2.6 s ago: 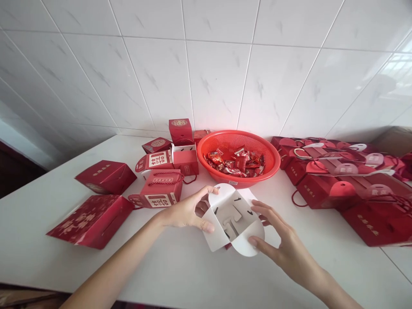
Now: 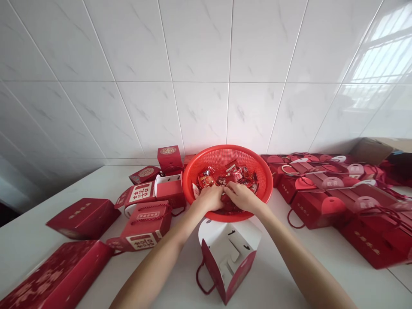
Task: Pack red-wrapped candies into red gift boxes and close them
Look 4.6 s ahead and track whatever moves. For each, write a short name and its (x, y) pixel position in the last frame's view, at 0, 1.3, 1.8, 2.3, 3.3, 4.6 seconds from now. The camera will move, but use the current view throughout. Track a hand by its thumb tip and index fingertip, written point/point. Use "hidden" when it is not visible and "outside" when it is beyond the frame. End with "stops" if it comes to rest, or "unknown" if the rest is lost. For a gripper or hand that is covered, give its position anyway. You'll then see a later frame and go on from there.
red gift box with rounded flaps and cord handles: (229, 260) (229, 260) (229, 260) (229, 260) (219, 229) (219, 226)
red plastic basket of candies: (227, 183) (226, 174) (228, 167) (224, 161) (226, 163) (227, 159)
left hand: (222, 204)/(223, 197) (225, 195)/(227, 186) (228, 187)/(229, 180) (224, 180)/(225, 170) (226, 194)/(224, 182) (229, 182)/(230, 171)
right hand: (226, 187)/(229, 196) (252, 181)/(263, 166) (252, 178)/(259, 165) (245, 176)/(252, 165) (230, 209)/(245, 218) (243, 178)/(241, 180)

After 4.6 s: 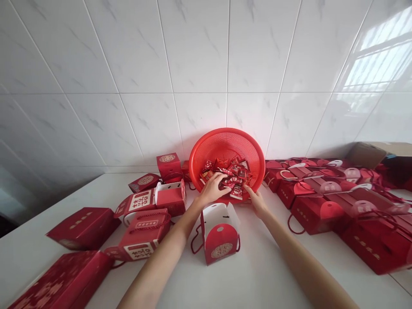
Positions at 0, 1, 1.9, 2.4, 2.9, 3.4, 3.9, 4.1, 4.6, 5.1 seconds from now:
red gift box with rounded flaps and cord handles: (220, 234) (219, 236) (218, 231) (220, 227) (225, 226) stops
left hand: (229, 189)/(229, 178) (208, 226)/(213, 218) (204, 241)/(212, 210) (215, 198)/(216, 188) (216, 189)/(216, 176) (225, 192)/(220, 179) (215, 180)/(218, 177) (224, 193)/(222, 186) (215, 175)/(219, 180) (224, 168)/(227, 172)
right hand: (242, 185)/(241, 187) (246, 184)/(248, 185) (237, 252)/(237, 251) (225, 235)/(230, 237) (236, 176)/(237, 178) (233, 195)/(233, 187) (235, 191)/(233, 184) (235, 191)/(232, 185) (234, 187)/(232, 182) (230, 181)/(227, 170)

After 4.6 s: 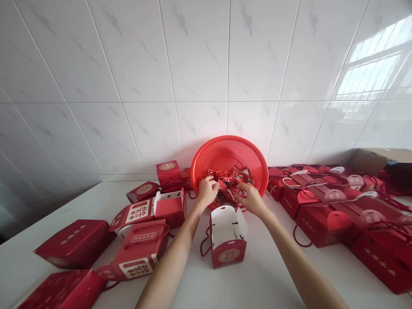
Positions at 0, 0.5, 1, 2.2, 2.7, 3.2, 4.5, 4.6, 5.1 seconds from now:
left hand: (217, 183)/(221, 188) (226, 176)/(230, 180) (229, 194)/(235, 194) (226, 180)/(226, 182) (224, 177)/(223, 183) (211, 174)/(211, 164) (227, 188)/(233, 190) (229, 195)/(236, 196) (229, 201)/(233, 190)
right hand: (236, 195)/(235, 190) (233, 190)/(230, 177) (254, 172)/(251, 176) (242, 181)/(242, 184) (239, 184)/(238, 185) (240, 180)/(241, 185) (245, 178)/(245, 183) (245, 180)/(246, 183) (246, 180)/(249, 182)

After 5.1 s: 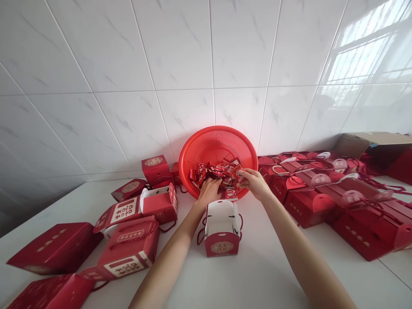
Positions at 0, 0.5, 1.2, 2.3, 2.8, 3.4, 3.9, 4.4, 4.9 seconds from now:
handful of red-wrapped candies: (234, 171) (234, 172) (232, 176) (235, 173) (241, 171) (241, 171) (240, 171) (238, 170) (219, 199)
left hand: (220, 192)/(224, 182) (220, 190)/(224, 192) (222, 175)/(223, 170) (224, 174)/(225, 171) (226, 194)/(229, 179) (216, 182)/(221, 178) (213, 170)/(216, 168) (217, 173)/(217, 160) (214, 212)/(216, 214)
right hand: (235, 171)/(238, 173) (233, 178)/(235, 176) (230, 181)/(232, 178) (231, 175)/(234, 172) (238, 172)/(243, 169) (237, 172)/(241, 170) (235, 173)/(239, 171) (236, 172)/(236, 164) (217, 207)/(221, 206)

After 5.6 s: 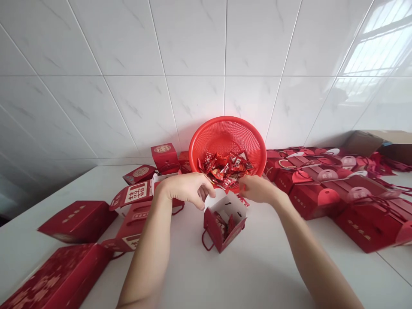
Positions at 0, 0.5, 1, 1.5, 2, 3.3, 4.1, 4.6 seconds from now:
red gift box with rounded flaps and cord handles: (225, 223) (221, 221) (223, 223) (222, 224) (224, 225) (231, 225) (234, 214) (244, 209)
left hand: (203, 210)/(215, 201) (210, 203)/(211, 206) (214, 211)/(219, 203) (216, 214)/(221, 198) (223, 218)/(223, 205) (222, 224)/(229, 188) (236, 181)/(242, 169) (258, 186)/(257, 160)
right hand: (244, 193)/(242, 195) (245, 213)/(234, 206) (227, 199)/(227, 190) (233, 217)/(230, 208) (234, 222)/(236, 210) (232, 211)/(237, 210) (240, 189)/(247, 192) (242, 189)/(247, 188)

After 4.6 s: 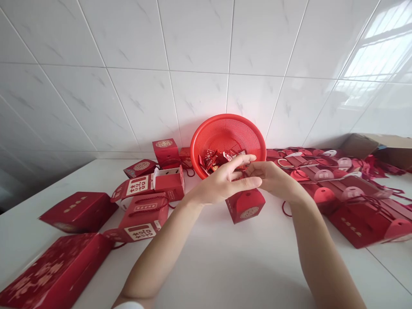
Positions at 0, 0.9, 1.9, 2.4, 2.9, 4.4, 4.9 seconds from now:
red gift box with rounded flaps and cord handles: (245, 203) (391, 228) (379, 228) (379, 228) (379, 228) (379, 228) hidden
red gift box with squared flaps and white interior: (169, 183) (169, 183) (169, 183) (168, 189) (217, 211) (235, 223) (230, 223)
left hand: (259, 180)/(259, 157) (248, 173)/(246, 164) (170, 158)/(171, 155) (173, 176)/(184, 175) (224, 190)/(229, 187) (228, 233)/(237, 195) (219, 172)/(224, 162)
right hand: (243, 183)/(248, 183) (338, 191)/(347, 197) (241, 190)/(239, 192) (199, 204)/(198, 198) (227, 195)/(224, 193) (227, 179)/(226, 176) (233, 172)/(232, 160)

